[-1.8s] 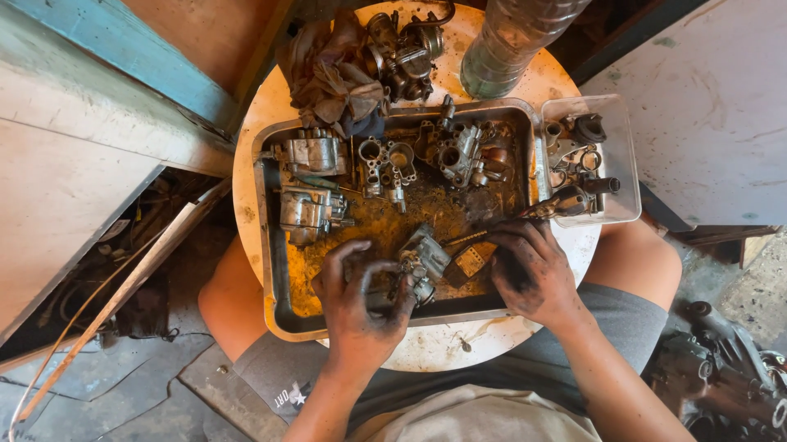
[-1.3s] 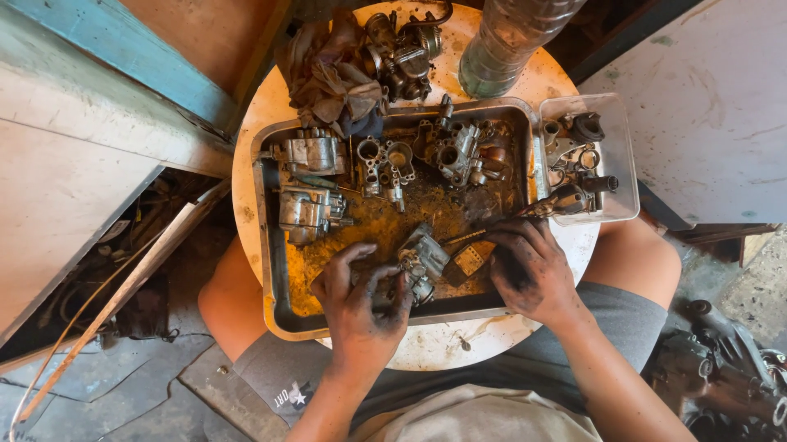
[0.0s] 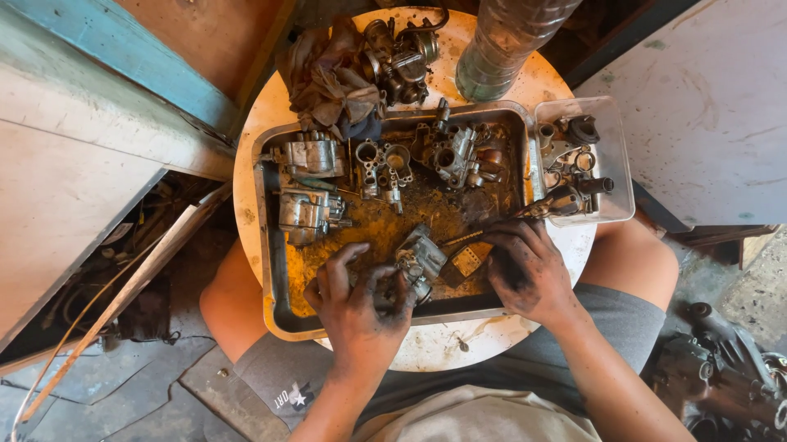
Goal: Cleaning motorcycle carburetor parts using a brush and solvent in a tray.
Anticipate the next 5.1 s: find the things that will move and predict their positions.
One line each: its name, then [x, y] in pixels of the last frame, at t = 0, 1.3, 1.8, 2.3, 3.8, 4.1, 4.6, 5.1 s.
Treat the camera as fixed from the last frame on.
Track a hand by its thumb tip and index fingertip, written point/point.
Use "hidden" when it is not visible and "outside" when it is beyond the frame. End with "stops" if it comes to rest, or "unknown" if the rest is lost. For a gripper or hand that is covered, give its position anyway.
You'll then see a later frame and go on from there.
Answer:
right hand: [491, 259]/[485, 239] [490, 260]/[484, 240] [491, 262]/[484, 240] [490, 263]/[486, 243] [490, 261]/[483, 242] [490, 263]/[484, 243] [491, 260]/[484, 244] [556, 239]/[575, 224]

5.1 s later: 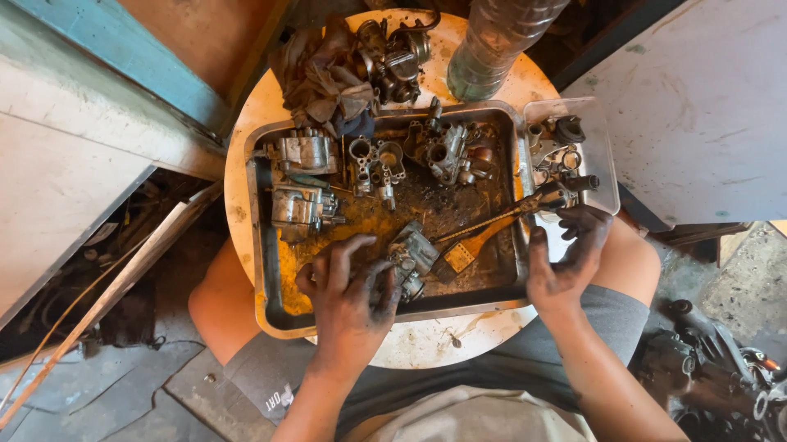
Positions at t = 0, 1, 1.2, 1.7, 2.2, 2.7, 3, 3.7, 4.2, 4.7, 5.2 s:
long screwdriver with dark worn handle: [516, 209] [505, 227] [517, 220] [568, 221] [578, 228] [584, 241] [568, 252] [455, 220] [416, 235] [401, 241] [398, 243]
small grey metal carburetor body: [409, 258] [409, 258] [409, 258] [403, 261] [404, 262] [414, 275] [425, 276] [408, 265] stops
left hand: [395, 275]/[387, 265] [385, 282]/[375, 275] [388, 285]/[375, 275] [413, 291]/[377, 257] [399, 286]/[384, 277] [414, 290]/[404, 266] [425, 294]/[428, 263] [403, 273]/[399, 256] stops
right hand: [546, 231]/[564, 216] [514, 234]/[543, 201] [531, 224]/[559, 193] [612, 219]/[635, 193] [625, 228]/[655, 212] [636, 245]/[664, 207] [611, 260]/[650, 211] [471, 225]/[489, 150] [419, 249]/[421, 165] [406, 250]/[407, 172] [403, 255]/[400, 179]

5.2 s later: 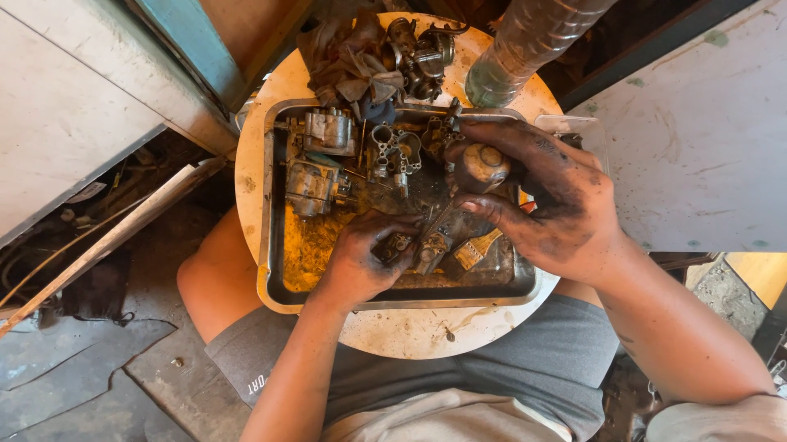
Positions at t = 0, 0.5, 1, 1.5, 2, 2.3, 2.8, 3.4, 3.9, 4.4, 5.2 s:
long screwdriver with dark worn handle: [455, 196] [455, 195] [403, 218] [399, 189] [400, 201] [405, 193] [396, 200] [401, 200] [397, 194] [396, 207] [414, 195]
left hand: [418, 250]/[420, 232] [418, 250]/[420, 232] [412, 250]/[412, 236] [413, 253]/[409, 210] [413, 244]/[420, 228] [413, 243]/[421, 229] [413, 244]/[419, 232] [413, 243]/[421, 226] [413, 244]/[423, 229] [411, 247]/[418, 237] [413, 242]/[423, 227]
right hand: [463, 205]/[472, 131] [461, 207]/[470, 129] [398, 232]/[387, 185] [400, 201]/[387, 143] [419, 212]/[389, 171] [414, 207]/[398, 160] [408, 221]/[393, 183] [409, 218]/[398, 179] [418, 232]/[392, 209] [411, 233]/[395, 199] [423, 221]/[410, 200]

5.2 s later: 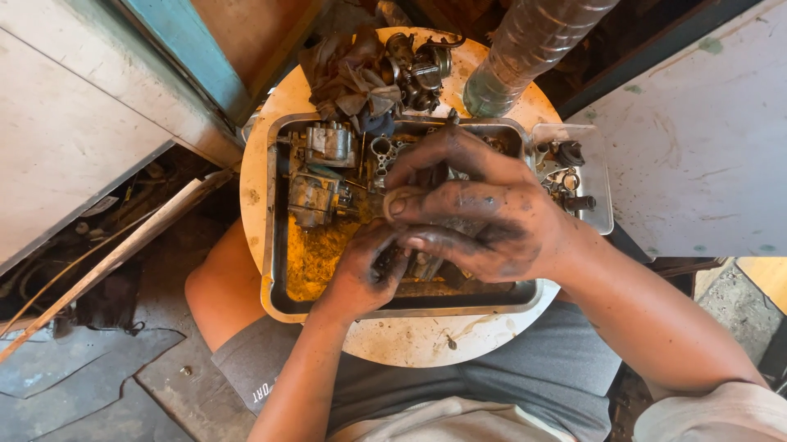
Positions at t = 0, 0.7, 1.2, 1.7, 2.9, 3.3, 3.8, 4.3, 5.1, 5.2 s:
long screwdriver with dark worn handle: [401, 210] [397, 208] [394, 217] [391, 221] [398, 205] [386, 218] [389, 216] [400, 200] [393, 206] [393, 203]
right hand: [410, 234]/[397, 215] [408, 234]/[394, 216] [403, 244]/[385, 206] [411, 238]/[388, 224] [408, 231]/[387, 212] [406, 239]/[379, 218] [408, 220]/[382, 208] [398, 233]/[385, 209] [407, 203]/[366, 193] [409, 205]/[367, 195]

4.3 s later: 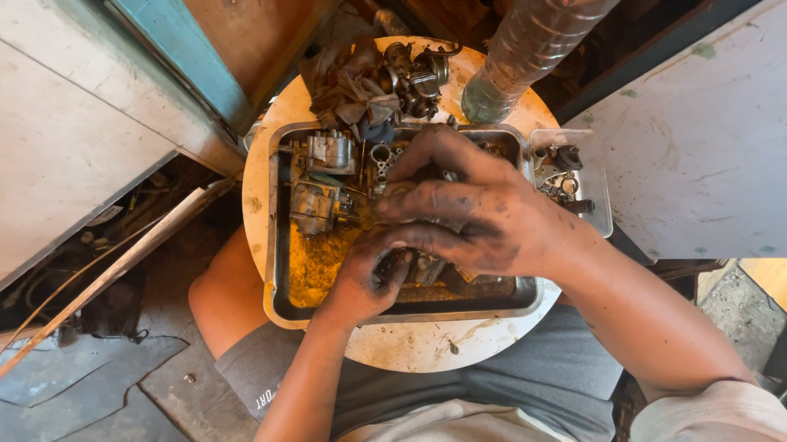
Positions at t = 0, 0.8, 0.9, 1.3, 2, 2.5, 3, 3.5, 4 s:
long screwdriver with dark worn handle: [398, 206] [391, 212] [391, 209] [381, 210] [390, 211] [391, 212] [385, 218] [390, 215] [377, 228]
right hand: [396, 239]/[383, 216] [404, 210]/[365, 200] [407, 212]/[365, 202] [395, 211]/[365, 209] [408, 215]/[372, 210] [410, 215]/[375, 215] [400, 237]/[372, 232] [404, 228]/[389, 235] [382, 254]/[362, 246]

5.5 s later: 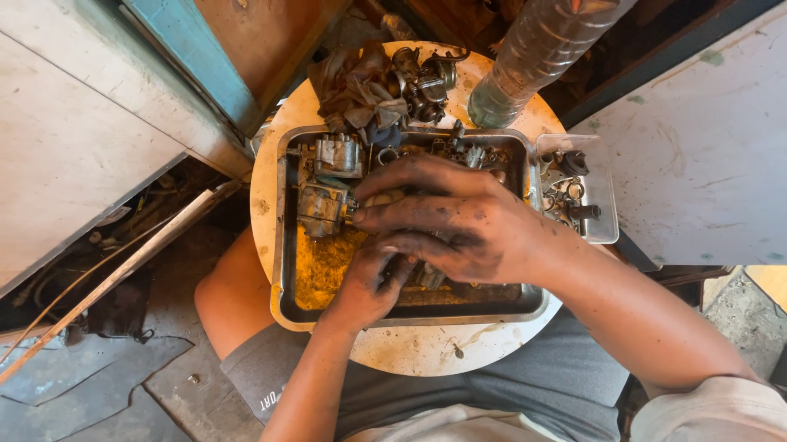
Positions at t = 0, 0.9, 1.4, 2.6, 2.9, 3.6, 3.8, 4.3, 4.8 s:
long screwdriver with dark worn handle: [385, 209] [392, 220] [384, 205] [419, 206] [416, 208] [415, 208] [416, 206] [410, 210] [395, 214]
right hand: [386, 240]/[360, 213] [398, 234]/[382, 220] [379, 236]/[372, 203] [407, 210]/[393, 179] [405, 212]/[391, 181] [407, 208]/[393, 180] [406, 207]/[393, 180] [400, 221]/[385, 195] [395, 233]/[375, 209]

